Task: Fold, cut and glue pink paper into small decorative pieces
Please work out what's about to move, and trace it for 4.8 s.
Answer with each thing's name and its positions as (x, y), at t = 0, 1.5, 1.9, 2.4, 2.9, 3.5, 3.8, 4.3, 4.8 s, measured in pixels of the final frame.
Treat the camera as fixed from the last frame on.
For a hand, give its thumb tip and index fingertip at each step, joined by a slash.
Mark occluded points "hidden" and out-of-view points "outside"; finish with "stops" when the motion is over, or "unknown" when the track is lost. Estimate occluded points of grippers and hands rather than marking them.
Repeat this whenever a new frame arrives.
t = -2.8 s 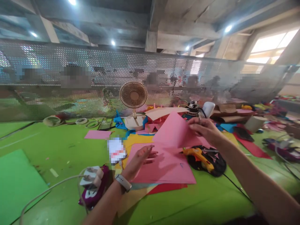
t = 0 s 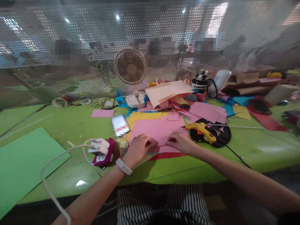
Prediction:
left hand: (157, 144)/(153, 146) (172, 169)/(165, 143) (172, 168)/(167, 142) unknown
right hand: (167, 143)/(169, 144) (166, 143)/(171, 145) (166, 142)/(171, 144) (170, 140)/(177, 142) (166, 155)/(166, 140) (165, 160)/(164, 142) (171, 160)/(168, 142) (180, 157)/(176, 140) (182, 157)/(180, 139)

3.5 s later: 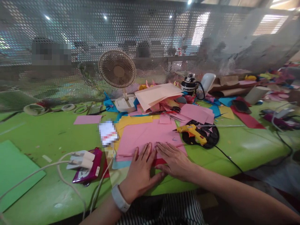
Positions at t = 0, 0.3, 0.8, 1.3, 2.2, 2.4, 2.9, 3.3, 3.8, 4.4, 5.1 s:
left hand: (163, 175)/(158, 150) (164, 177)/(158, 150) (156, 178)/(152, 151) (141, 179)/(132, 154) (158, 149)/(151, 153) (160, 149)/(151, 155) (160, 152)/(149, 157) (139, 154)/(126, 164) (124, 159)/(118, 170) (146, 150)/(142, 160) (146, 143)/(149, 145)
right hand: (158, 168)/(156, 148) (164, 167)/(161, 148) (173, 163)/(169, 145) (175, 163)/(172, 144) (162, 152)/(171, 151) (177, 150)/(186, 151) (162, 150)/(173, 152) (164, 150)/(174, 153) (165, 150)/(174, 153) (165, 148)/(171, 148) (158, 150)/(154, 148)

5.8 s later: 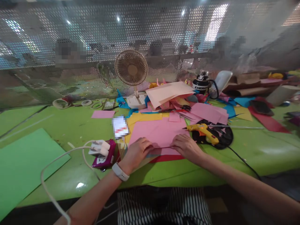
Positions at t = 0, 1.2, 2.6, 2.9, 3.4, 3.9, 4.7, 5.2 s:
left hand: (154, 148)/(156, 147) (173, 162)/(166, 141) (172, 161)/(166, 140) (167, 161)/(165, 140) (171, 162)/(165, 140) (164, 162)/(156, 139) (182, 163)/(170, 137) (162, 167)/(155, 141)
right hand: (172, 146)/(171, 147) (168, 143)/(172, 145) (182, 139)/(183, 137) (162, 160)/(163, 141) (166, 163)/(169, 142) (174, 165)/(178, 143) (186, 162)/(185, 145) (183, 165)/(184, 144)

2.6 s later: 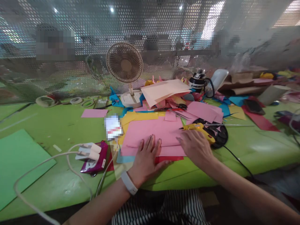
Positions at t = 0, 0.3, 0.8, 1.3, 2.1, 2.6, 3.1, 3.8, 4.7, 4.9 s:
pink triangular paper piece: (155, 137) (155, 136) (157, 137) (156, 140) (162, 140) (159, 142) (159, 143) (154, 129) (151, 125) (149, 128)
left hand: (168, 163)/(162, 141) (163, 162)/(160, 141) (167, 165)/(160, 141) (160, 165)/(151, 141) (178, 166)/(165, 138) (157, 170)/(150, 143) (148, 160)/(140, 136) (148, 133)/(149, 138) (141, 123)/(141, 126) (140, 125)/(140, 127)
right hand: (178, 140)/(179, 137) (157, 162)/(158, 142) (162, 165)/(164, 143) (170, 167)/(174, 144) (182, 163)/(181, 146) (179, 166)/(180, 145) (180, 150)/(179, 150) (168, 158)/(169, 160) (153, 149)/(142, 148) (151, 149)/(141, 149)

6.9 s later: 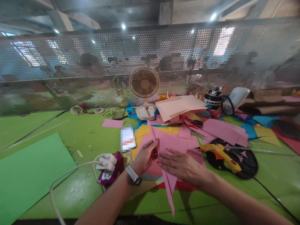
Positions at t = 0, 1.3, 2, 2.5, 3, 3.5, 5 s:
pink triangular paper piece: (168, 150) (170, 153) (172, 154) (171, 150) (172, 154) (168, 158) (170, 159)
left hand: (159, 141)/(158, 143) (158, 141)/(158, 143) (168, 152)/(171, 151) (167, 151)/(168, 154) (171, 157)/(172, 158) (164, 147)/(169, 141) (167, 150)/(172, 143)
right hand: (171, 169)/(159, 166) (178, 171)/(163, 171) (178, 160)/(168, 158) (176, 173)/(167, 170) (177, 173)/(168, 173) (171, 167)/(170, 164) (173, 155)/(171, 154)

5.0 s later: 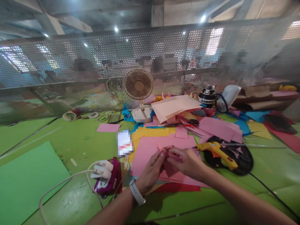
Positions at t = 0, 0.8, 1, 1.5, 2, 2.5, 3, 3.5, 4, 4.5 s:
pink triangular paper piece: (168, 161) (162, 146) (163, 146) (163, 146) (164, 144) (162, 144) (162, 144) (162, 144) (164, 144) (164, 146)
left hand: (164, 153)/(169, 145) (149, 142)/(151, 132) (149, 142)/(151, 132) (161, 149)/(163, 145) (160, 149)/(163, 147) stops
right hand: (170, 157)/(169, 157) (172, 147)/(167, 143) (171, 148)/(168, 143) (172, 147)/(169, 145) (172, 146)/(169, 142) (177, 140)/(175, 140) (179, 137)/(179, 138) (183, 134)/(182, 135) (181, 135)/(179, 137) (168, 152)/(169, 160)

